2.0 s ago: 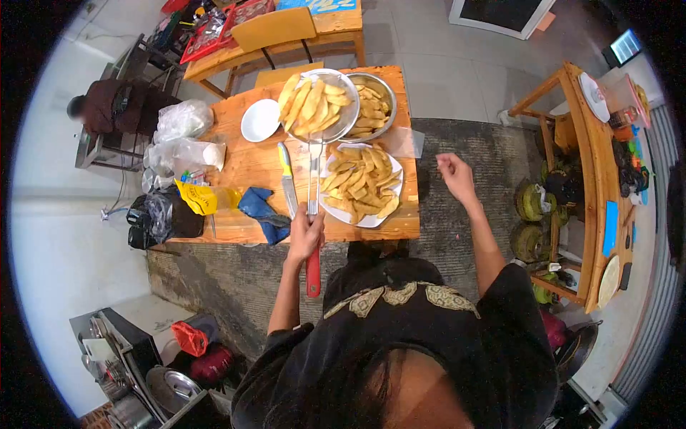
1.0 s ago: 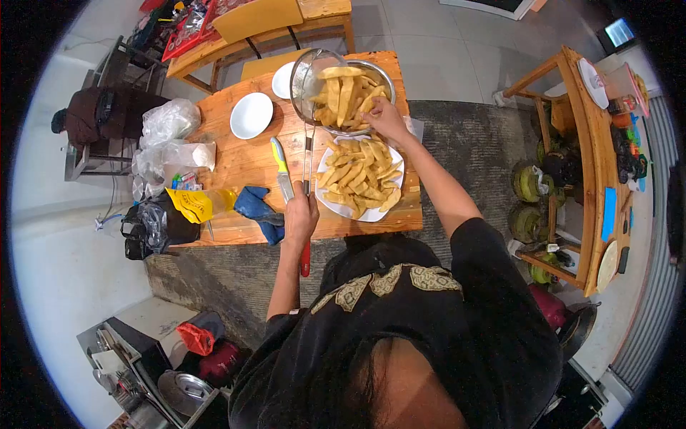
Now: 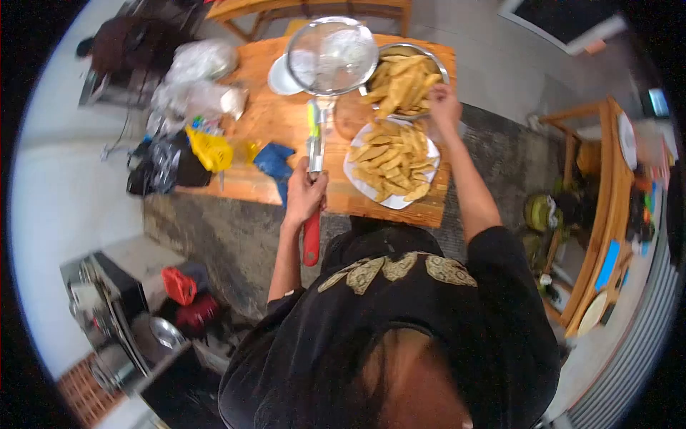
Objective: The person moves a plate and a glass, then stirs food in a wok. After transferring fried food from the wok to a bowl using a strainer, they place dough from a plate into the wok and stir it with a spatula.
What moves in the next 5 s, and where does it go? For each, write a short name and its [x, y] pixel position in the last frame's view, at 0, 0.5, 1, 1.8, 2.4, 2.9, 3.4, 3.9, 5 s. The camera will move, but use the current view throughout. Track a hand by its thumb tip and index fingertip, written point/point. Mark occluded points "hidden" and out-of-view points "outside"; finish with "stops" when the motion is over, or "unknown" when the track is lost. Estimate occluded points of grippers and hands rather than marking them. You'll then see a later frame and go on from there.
mesh strainer with red handle: [329, 77] [278, 184] [252, 375] [323, 426] hidden hidden hidden hidden hidden
left hand: [326, 173]/[321, 168] [307, 284]/[300, 281] [295, 384]/[293, 384] [326, 421]/[332, 421] [303, 408]/[303, 412] [293, 311]/[276, 309] [364, 232]/[356, 217] [486, 220]/[491, 201] [603, 195]/[598, 189]
right hand: [430, 90]/[436, 87] [405, 100]/[410, 99] [320, 251]/[328, 246] [272, 354]/[276, 351] [318, 332]/[327, 329] [442, 211]/[440, 211] [432, 173]/[428, 175] [532, 237]/[518, 208] [556, 266]/[553, 269]

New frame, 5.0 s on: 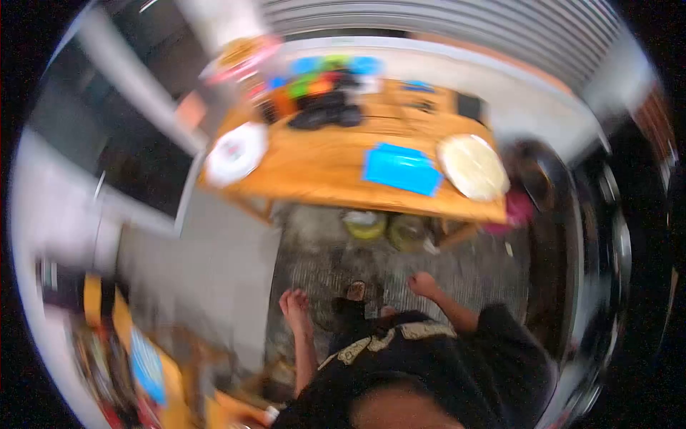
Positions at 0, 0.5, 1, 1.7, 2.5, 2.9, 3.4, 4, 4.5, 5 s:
mesh strainer with red handle: hidden outside outside outside outside [636, 330] [633, 249] [632, 252] [632, 254] [633, 259]
long metal spatula: hidden [608, 308] [608, 308] [608, 308] [608, 308] [608, 308] [612, 297] [624, 305] [617, 300] [619, 298]
batch of small fried dough pieces: hidden [607, 288] [607, 288] [607, 288] [607, 288] [607, 288] [607, 288] [607, 288] [610, 278] [614, 276]
left hand: [294, 296]/[292, 292] [457, 314]/[460, 299] [551, 390]/[544, 406] unknown
right hand: [409, 284]/[413, 284] [507, 350]/[502, 319] [494, 414]/[494, 414] outside outside [600, 384]/[610, 381] [608, 319]/[615, 311] [623, 321]/[622, 322] stops

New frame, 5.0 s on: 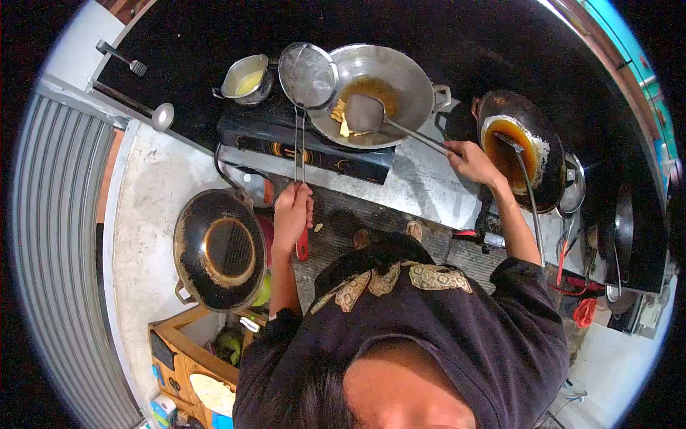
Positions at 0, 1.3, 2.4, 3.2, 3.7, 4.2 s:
batch of small fried dough pieces: [344, 117] [353, 99] [350, 117] [364, 117] stops
right hand: [449, 153]/[445, 148] [423, 130]/[423, 131] [428, 143]/[427, 136] [433, 144]/[433, 139] [424, 140]/[425, 137] [426, 140]/[428, 134]

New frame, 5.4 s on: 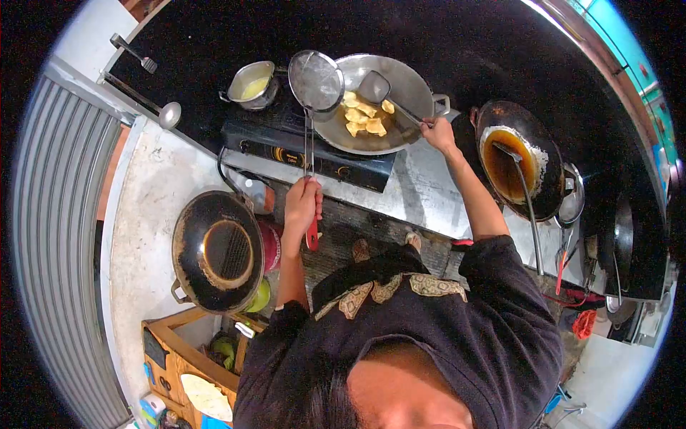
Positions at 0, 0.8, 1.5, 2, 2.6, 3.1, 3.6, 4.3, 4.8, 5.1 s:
long metal spatula: [396, 104] [398, 109] [377, 113] [375, 120] [407, 114] [400, 121] [410, 102] [398, 118] [431, 98] [423, 115]
right hand: [421, 124]/[425, 121] [426, 129]/[427, 122] [413, 131]/[414, 127] [415, 147]/[417, 141] [435, 141]/[437, 136] [430, 143]/[433, 138] [438, 132]/[440, 127] [433, 141]/[434, 135] [455, 123]/[457, 116] [453, 127]/[455, 124]

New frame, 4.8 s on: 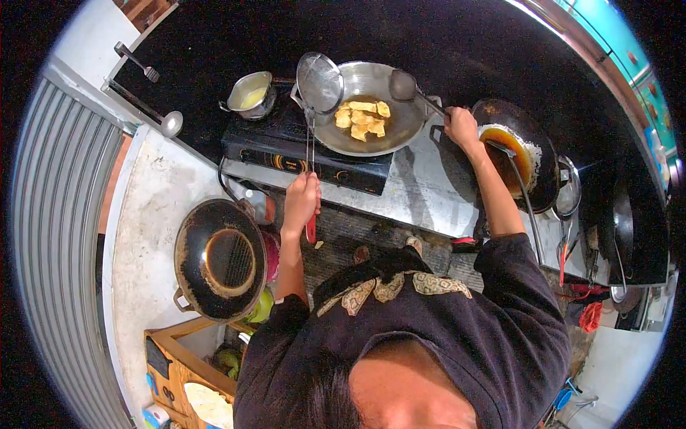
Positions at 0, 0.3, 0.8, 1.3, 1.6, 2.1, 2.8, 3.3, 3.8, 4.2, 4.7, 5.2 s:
mesh strainer with red handle: [318, 98] [314, 101] [317, 100] [317, 99] [318, 103] [327, 102] [320, 107] [321, 111] [348, 118] [350, 115] [343, 101] [327, 100]
long metal spatula: [422, 98] [416, 115] [385, 129] [377, 117] [391, 115] [407, 117] [397, 137] [398, 140] [397, 117] [401, 94] [416, 106] [387, 119]
batch of small fried dough pieces: [362, 118] [362, 118] [353, 117] [356, 101] [367, 98] [377, 100] [363, 122] [366, 122] [359, 101] [355, 101] [343, 84] [328, 83]
left hand: [314, 175]/[319, 184] [311, 178]/[315, 187] [313, 176]/[317, 187] [310, 175]/[316, 187] [312, 174]/[317, 186] [317, 170]/[322, 182] [312, 169]/[318, 181] [313, 172]/[318, 184] [329, 175]/[337, 186] [332, 172]/[341, 182] [324, 163]/[332, 173] [309, 163]/[318, 173]
right hand: [447, 120]/[448, 114] [445, 125]/[447, 122] [416, 135]/[419, 140] [398, 132]/[398, 134] [412, 131]/[412, 132] [433, 137]/[436, 133] [435, 160]/[435, 152] [437, 163]/[436, 157] [432, 141]/[431, 132] [444, 138]/[443, 122] [442, 134]/[443, 128] [411, 133]/[415, 131]

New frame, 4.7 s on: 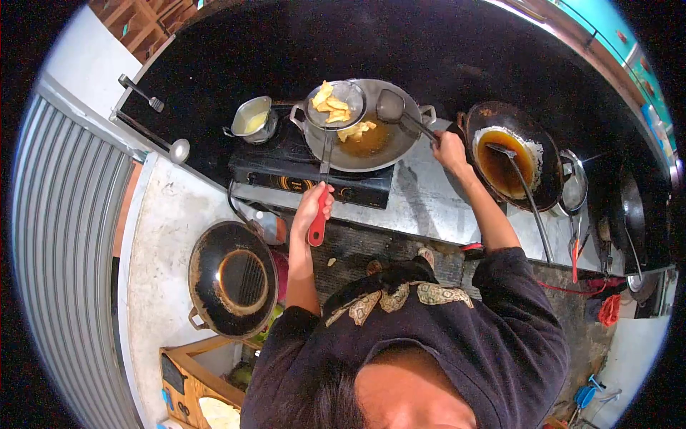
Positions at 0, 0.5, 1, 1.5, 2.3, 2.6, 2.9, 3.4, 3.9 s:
mesh strainer with red handle: [334, 120] [320, 121] [317, 119] [324, 118] [324, 118] [324, 117] [324, 116] [323, 115] [316, 122]
long metal spatula: [408, 118] [382, 133] [374, 148] [376, 153] [372, 153] [371, 152] [371, 152] [372, 153] [393, 146]
batch of small fried dough pieces: [331, 104] [318, 105] [313, 102] [322, 102] [321, 101] [322, 100] [323, 100] [321, 99] [313, 106]
left hand: [322, 181]/[331, 190] [308, 182]/[318, 191] stops
right hand: [436, 142]/[437, 136] [407, 144]/[411, 142] [409, 165]/[409, 157] [409, 178]/[409, 168] [405, 180]/[404, 168] [404, 180]/[403, 169] [404, 180]/[403, 168] [405, 177]/[405, 169] [440, 163]/[438, 160]

